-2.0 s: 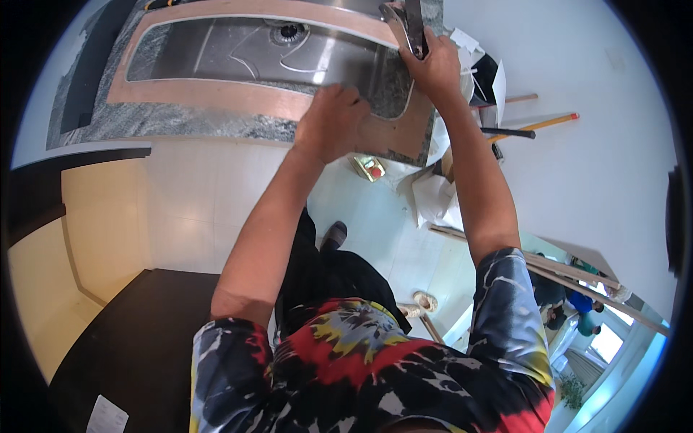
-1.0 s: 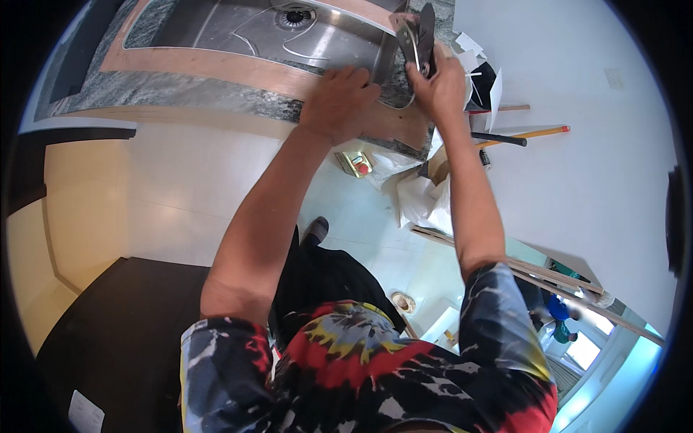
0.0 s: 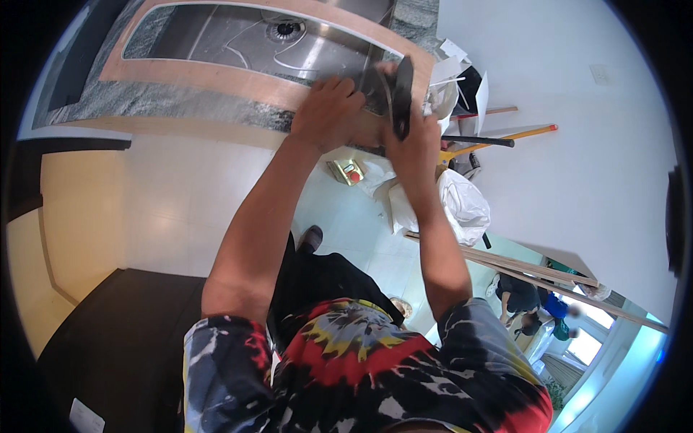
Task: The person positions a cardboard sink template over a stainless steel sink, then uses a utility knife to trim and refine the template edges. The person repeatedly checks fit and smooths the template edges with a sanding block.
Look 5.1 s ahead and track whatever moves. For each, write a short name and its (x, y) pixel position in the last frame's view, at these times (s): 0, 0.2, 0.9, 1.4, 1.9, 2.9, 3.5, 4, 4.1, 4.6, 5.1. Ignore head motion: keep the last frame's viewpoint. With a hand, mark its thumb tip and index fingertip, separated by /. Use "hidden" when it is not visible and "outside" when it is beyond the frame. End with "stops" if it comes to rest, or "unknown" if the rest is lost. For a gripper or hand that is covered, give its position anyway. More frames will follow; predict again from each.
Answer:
wooden template frame with white inner edging: (271, 4) outside outside (292, 2) (302, 1) (343, 7) (305, 21) (299, 11) (295, 14) (282, 18) (276, 23)
metal hand plane: (396, 95) (400, 85) (404, 107) (403, 36) (436, 204) (463, 99) (484, 139) (436, 208) (428, 205) (440, 129) (434, 122)
left hand: (353, 120)/(354, 105) (361, 127)/(357, 109) (365, 139)/(355, 105) (364, 141)/(354, 113) (368, 139)/(360, 94) (385, 102)/(380, 67) (321, 177)/(341, 143) (214, 112)/(231, 83) (215, 118)/(235, 92) (238, 134)/(263, 107) (229, 135)/(252, 112)
right hand: (386, 126)/(411, 102) (390, 111)/(415, 91) (393, 136)/(420, 108) (395, 55)/(419, 36) (431, 217)/(427, 204) (474, 104)/(450, 92) (500, 149)/(466, 123) (438, 227)/(422, 201) (427, 217)/(415, 199) (424, 137)/(458, 153) (412, 126)/(446, 137)

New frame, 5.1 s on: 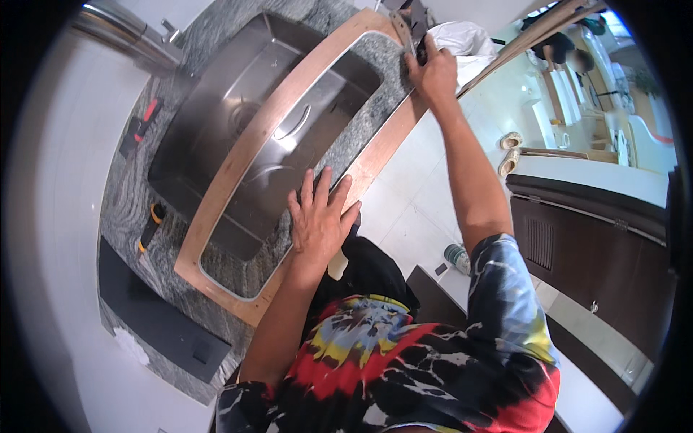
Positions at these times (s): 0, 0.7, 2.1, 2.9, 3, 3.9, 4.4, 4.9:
wooden template frame with white inner edging: (258, 132) (254, 137) (254, 143) (256, 131) (260, 137) (246, 153) (249, 150) (244, 172)
metal hand plane: (410, 38) (389, 114) (429, 52) (363, 125) (371, 120) (387, 85) (325, 216) (401, 294)
left hand: (356, 208)/(346, 181) (359, 199)/(350, 172) (365, 203)/(356, 171) (353, 191)/(330, 149) (363, 199)/(331, 152) (324, 255)/(309, 218) (326, 245)/(296, 201) (333, 269)/(331, 252)
right hand: (407, 57)/(427, 37) (383, 145)/(412, 121) (417, 73)/(442, 61) (357, 158)/(389, 131) (363, 154)/(396, 126) (379, 117)/(411, 98) (323, 233)/(355, 211) (423, 294)/(389, 282)

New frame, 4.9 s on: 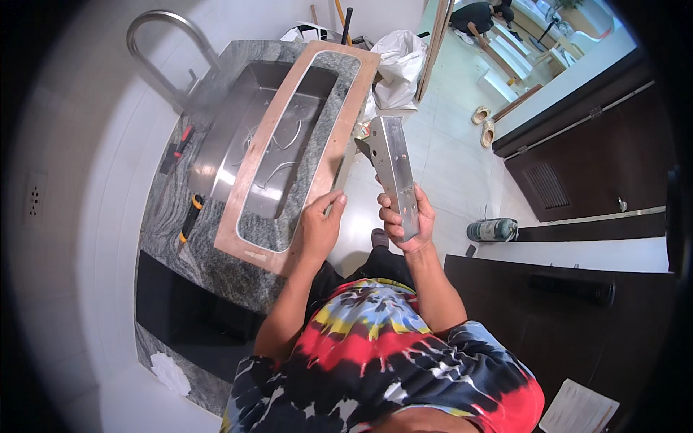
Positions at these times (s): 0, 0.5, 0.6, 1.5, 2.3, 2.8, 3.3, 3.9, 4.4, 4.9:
wooden template frame with white inner edging: (261, 139) (256, 142) (253, 149) (263, 158) (271, 142) (245, 123) (306, 121) (325, 149) (356, 81) (315, 85)
metal hand plane: (392, 173) (413, 131) (381, 126) (171, 149) stops
black and yellow utility knife: (191, 219) (191, 219) (191, 219) (191, 219) (192, 198) (372, 138) (356, 134) (355, 148) (333, 114) (370, 61)
left hand: (342, 198)/(338, 193) (305, 215)/(292, 210) (284, 237)/(269, 234) (282, 254)/(261, 279) (274, 264)/(259, 271) (230, 255)/(231, 251) (280, 258)/(273, 253) (290, 294)/(274, 265) (349, 188)/(332, 132) (302, 163)/(285, 122)
right hand: (418, 183)/(383, 178) (431, 154)/(414, 143) (397, 148)/(394, 122) (187, 137)/(175, 132) (193, 203)/(188, 196) (354, 107)/(358, 111) (349, 95)/(347, 104) (336, 122)/(346, 121) (328, 126)/(340, 125) (367, 62)/(366, 56)

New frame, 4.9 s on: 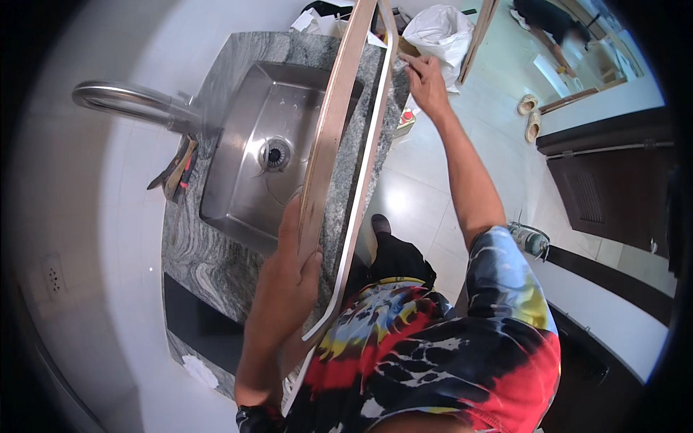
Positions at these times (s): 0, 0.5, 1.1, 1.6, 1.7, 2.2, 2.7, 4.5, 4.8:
wooden template frame with white inner edging: (328, 135) (318, 138) (300, 148) (305, 134) (301, 142) (289, 163) (293, 140) (268, 174) (271, 169)
black and yellow utility knife: (409, 60) (396, 48) (411, 135) (423, 93) (425, 64) (406, 196) (413, 108) (406, 229) (406, 262)
left hand: (314, 254)/(290, 197) (305, 253)/(282, 194) (294, 241)/(274, 186) (293, 243)/(272, 187) (289, 247)/(268, 192) (294, 231)/(271, 173) (295, 233)/(271, 178) (282, 225)/(266, 185) (286, 223)/(268, 180)
right hand: (406, 64)/(404, 54) (386, 44)/(388, 40) (380, 119)/(378, 115) (388, 68)/(386, 65) (384, 44)/(386, 42) (369, 185)/(363, 177) (375, 83)/(373, 80) (370, 222)/(361, 215) (365, 278)/(357, 269)

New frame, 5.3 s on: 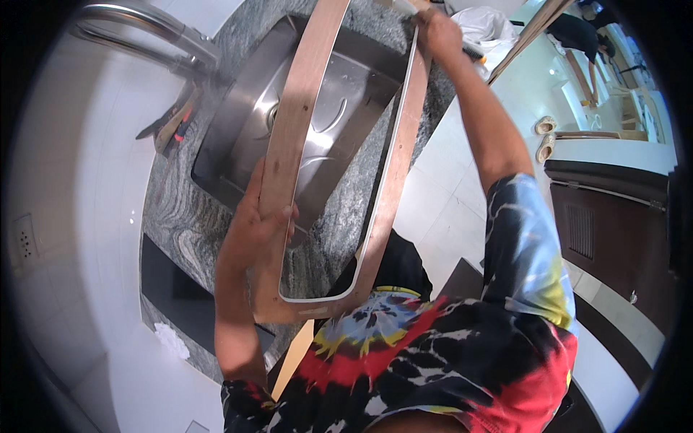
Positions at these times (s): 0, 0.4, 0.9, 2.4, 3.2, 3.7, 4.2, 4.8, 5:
wooden template frame with white inner edging: (293, 117) (290, 130) (291, 131) (308, 117) (232, 232) (303, 306) (327, 329) (299, 294) (271, 249)
black and yellow utility knife: (463, 45) (456, 120) (405, 301) (599, 189) (461, 86) (442, 190) (431, 153) (434, 196) (427, 198)
left hand: (289, 208)/(269, 157) (293, 196)/(282, 152) (293, 191)/(286, 153) (252, 398)/(150, 325) (96, 365)/(166, 133) (100, 296)/(209, 124) (161, 339)/(243, 147) (116, 274)/(203, 115) (77, 187)/(164, 103)
right hand: (419, 21)/(415, 18) (410, 100)/(402, 98) (353, 294)/(357, 292) (599, 125)/(589, 114) outside/(415, 3) (446, 151)/(439, 148) (417, 142)/(421, 135) (401, 163)/(402, 159) (381, 197)/(381, 192)

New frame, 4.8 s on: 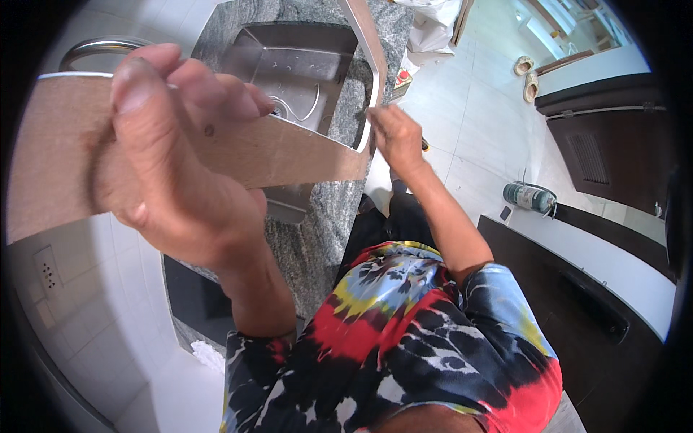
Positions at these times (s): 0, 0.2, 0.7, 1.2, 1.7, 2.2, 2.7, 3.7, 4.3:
wooden template frame with white inner edging: (238, 149) (229, 148) (220, 153) (234, 146) (222, 154) (221, 157) (223, 157) (216, 161) (71, 97)
black and yellow utility knife: (414, 139) (407, 142) (389, 150) (370, 160) (377, 158) (417, 135) hidden hidden (432, 135)
left hand: (127, 81)/(171, 54) (108, 94)/(152, 72) (101, 109)/(136, 84) (117, 82)/(155, 63) (107, 109)/(135, 89) (110, 106)/(140, 88) (103, 117)/(135, 90) (102, 129)/(133, 93) (207, 130)/(219, 116)
right hand: (372, 118)/(372, 114) (364, 153)/(362, 147) (363, 115)/(365, 111) (355, 150)/(355, 148) (360, 146)/(362, 144) (377, 109)/(377, 97) (373, 113)/(373, 112) (367, 129)/(367, 126) (449, 87)/(444, 93)

